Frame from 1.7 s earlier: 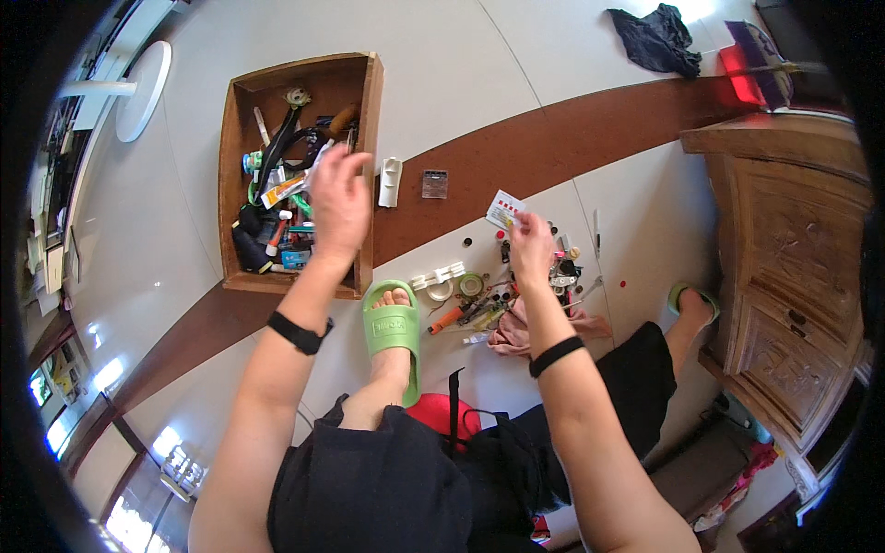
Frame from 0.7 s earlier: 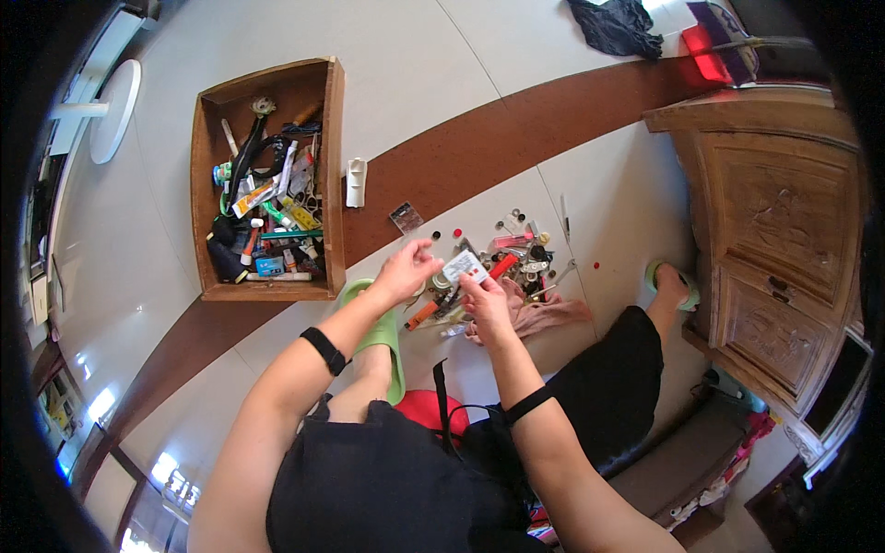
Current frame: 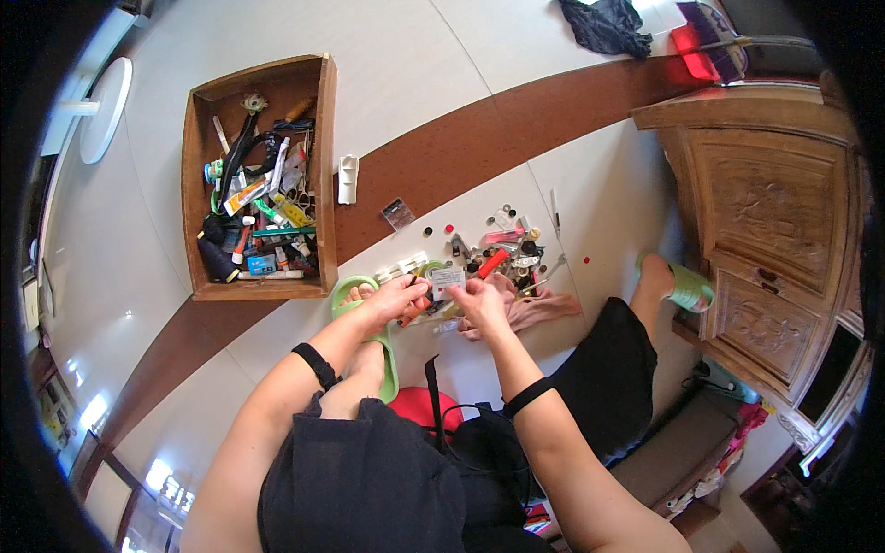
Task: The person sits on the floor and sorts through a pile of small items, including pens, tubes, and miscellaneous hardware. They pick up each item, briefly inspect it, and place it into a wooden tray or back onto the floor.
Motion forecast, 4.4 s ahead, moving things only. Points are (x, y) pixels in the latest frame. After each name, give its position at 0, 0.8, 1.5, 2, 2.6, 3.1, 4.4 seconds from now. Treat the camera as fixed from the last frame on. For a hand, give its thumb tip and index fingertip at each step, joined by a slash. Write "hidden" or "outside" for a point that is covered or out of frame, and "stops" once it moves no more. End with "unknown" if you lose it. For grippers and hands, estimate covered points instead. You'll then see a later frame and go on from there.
thin black tool with yellow tip: (412, 282) (404, 276) (388, 262) (397, 263) (394, 267) (411, 268) (411, 270)
small red round cap: (448, 228) hidden hidden hidden hidden hidden (421, 271)
small black round cap: (427, 231) (427, 231) hidden hidden hidden hidden (417, 281)
left hand: (426, 286)/(429, 287) (416, 282)/(421, 283) (399, 267)/(406, 266) (403, 261)/(415, 260) (400, 262)/(410, 262) (415, 267)/(423, 274) (413, 255)/(430, 261)
right hand: (453, 285)/(457, 287) (446, 229)/(449, 226) (432, 236)/(432, 233) (427, 263)/(426, 261) (437, 252)/(438, 250) (510, 215)/(513, 212) (487, 223)/(493, 218)

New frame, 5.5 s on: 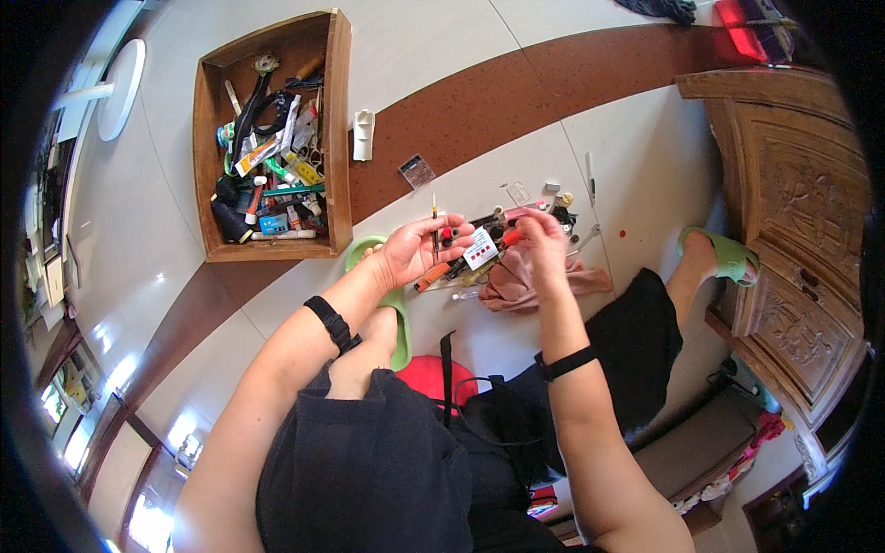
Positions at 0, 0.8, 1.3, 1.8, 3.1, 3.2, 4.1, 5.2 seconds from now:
left hand: (442, 217)/(460, 220) (441, 232)/(450, 229) (450, 233)/(462, 234) (446, 241)/(457, 241) (445, 239)/(458, 244) (441, 240)/(453, 245) (445, 238)/(460, 244) (317, 169)/(303, 155)
right hand: (526, 219)/(527, 210) (614, 231)/(617, 233) (557, 226)/(556, 225) (522, 227)/(530, 210) (505, 232)/(507, 224) (540, 224)/(545, 217) (468, 256)/(460, 261) (557, 236)/(561, 229)

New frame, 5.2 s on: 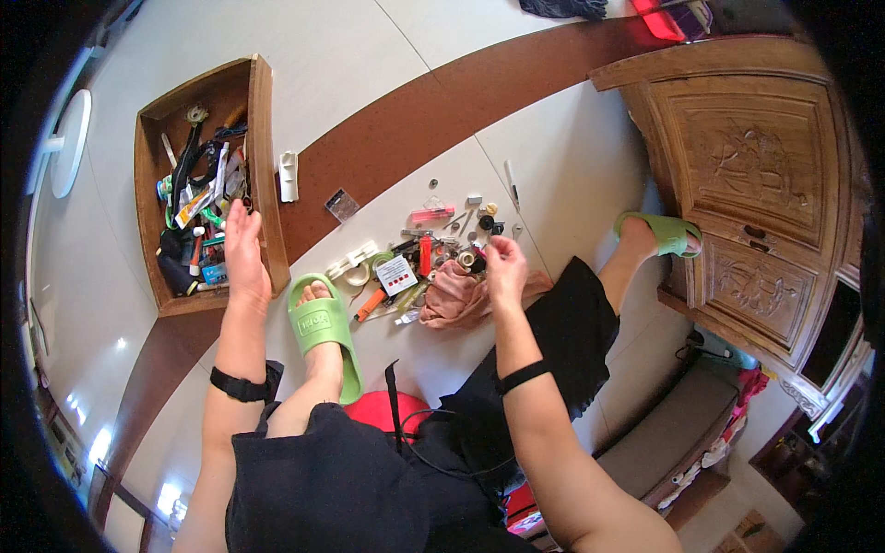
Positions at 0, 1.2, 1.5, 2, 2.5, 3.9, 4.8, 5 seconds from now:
flat red utility knife: (425, 256) (422, 248) (439, 250) (529, 240) stops
slim white and grey blade tool: (512, 184) (512, 184) (512, 184) (512, 184) (512, 184) (363, 299) stops
small metal wrench: (516, 232) (516, 232) (516, 232) (516, 232) (507, 233) (358, 316) stops
left hand: (248, 214)/(235, 202) (384, 319)/(389, 329) (380, 313)/(387, 322) (377, 315)/(383, 322) (377, 317)/(383, 324) (364, 293)/(376, 300) stops
right hand: (488, 247)/(492, 240) (427, 258)/(437, 252) (433, 256)/(439, 254) (525, 247)/(532, 247) (506, 239)/(511, 238) (452, 261)/(453, 261) (476, 234)/(475, 228) (464, 237)/(463, 231)

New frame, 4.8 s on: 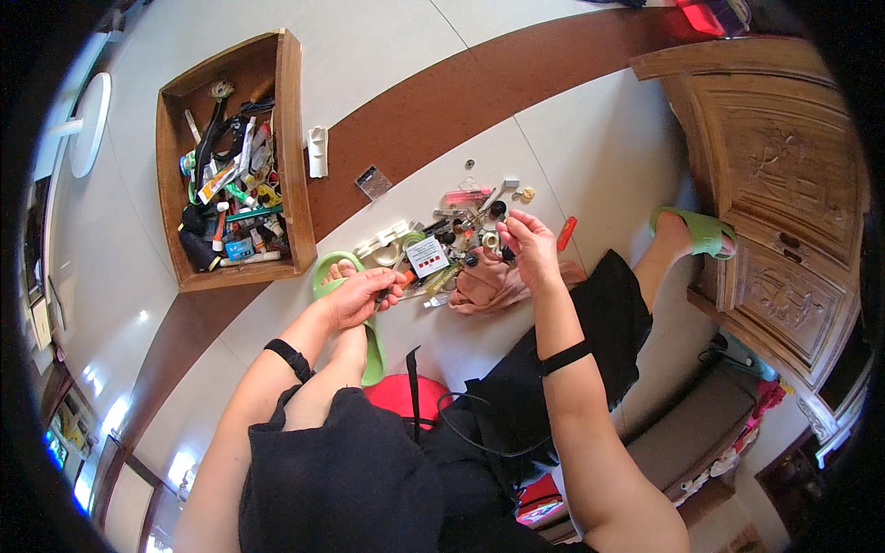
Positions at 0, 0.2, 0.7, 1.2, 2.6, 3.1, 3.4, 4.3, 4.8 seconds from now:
slim white and grey blade tool: (390, 278) (390, 277) hidden hidden (280, 239) (278, 224) (268, 196) (254, 138) hidden
left hand: (391, 273)/(403, 281) (392, 274)/(403, 280) (395, 273)/(406, 278) (397, 276)/(401, 282) (268, 209)/(267, 208) (268, 193)/(269, 192) (263, 164)/(265, 161) (258, 149)/(253, 143) (256, 184)/(249, 176)
right hand: (511, 218)/(510, 212) (499, 220)/(498, 215) (432, 260)/(434, 249) (412, 281)/(411, 271) (422, 360)/(426, 359) (457, 311)/(459, 307) (465, 310)/(470, 302) (473, 271)/(482, 250) (454, 268)/(453, 263)

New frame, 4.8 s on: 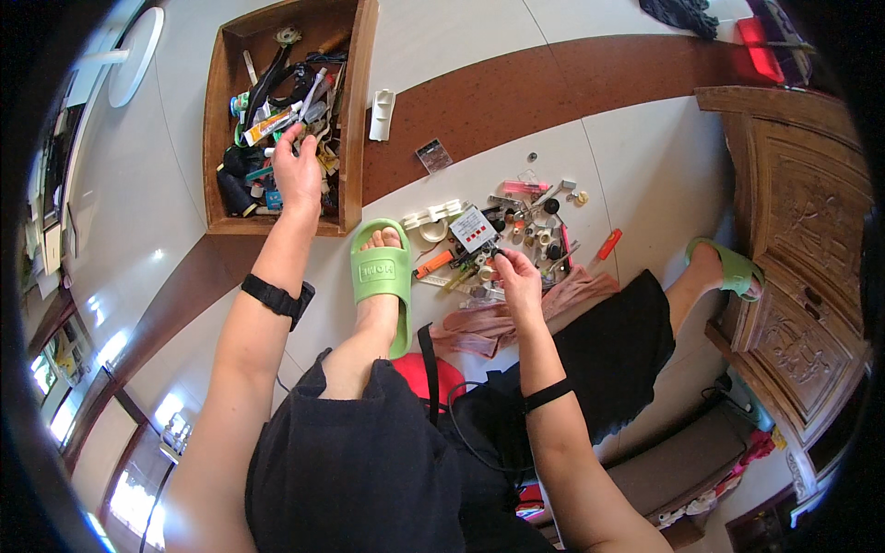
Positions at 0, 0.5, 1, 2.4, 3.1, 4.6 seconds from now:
white and blue card packet with red dots: (473, 229) (471, 225) (436, 266) (432, 261) (428, 261) (304, 171)
left hand: (311, 135)/(304, 126) (455, 247)/(459, 252) (442, 256)/(452, 252) (438, 254)/(450, 245) (436, 246)/(447, 241) (334, 162)/(330, 158)
right hand: (497, 256)/(496, 252) (485, 234)/(501, 227) (486, 243)/(483, 233) (475, 203)/(480, 202) (462, 229)/(441, 235) (463, 241)/(464, 240)

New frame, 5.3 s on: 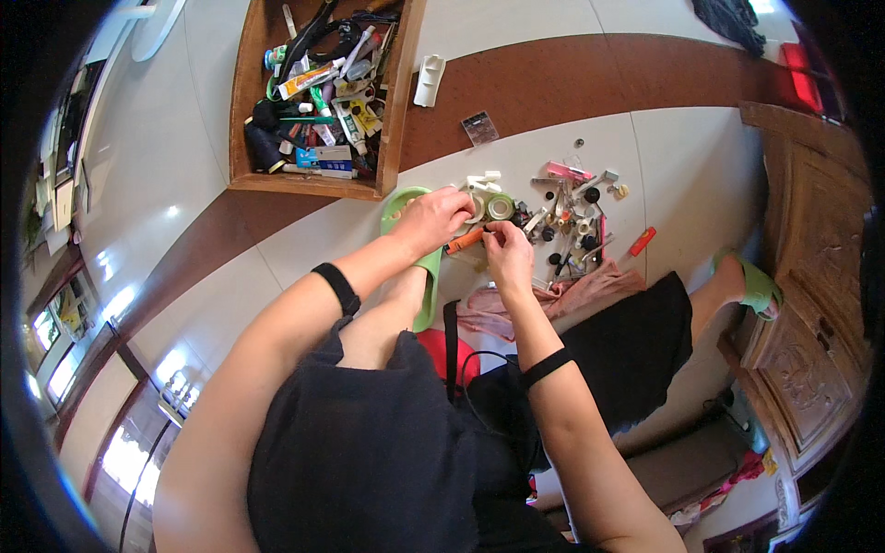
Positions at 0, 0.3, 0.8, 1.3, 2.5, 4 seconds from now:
left hand: (466, 211)/(470, 205) (471, 213)/(473, 210) (489, 214)/(495, 215) (482, 201)/(496, 212) (467, 217)/(462, 210) (485, 216)/(493, 215)
right hand: (489, 234)/(493, 228) (498, 249)/(501, 243) (506, 234)/(506, 230) (509, 224)/(507, 221) (488, 207)/(497, 201) (509, 218)/(503, 207)

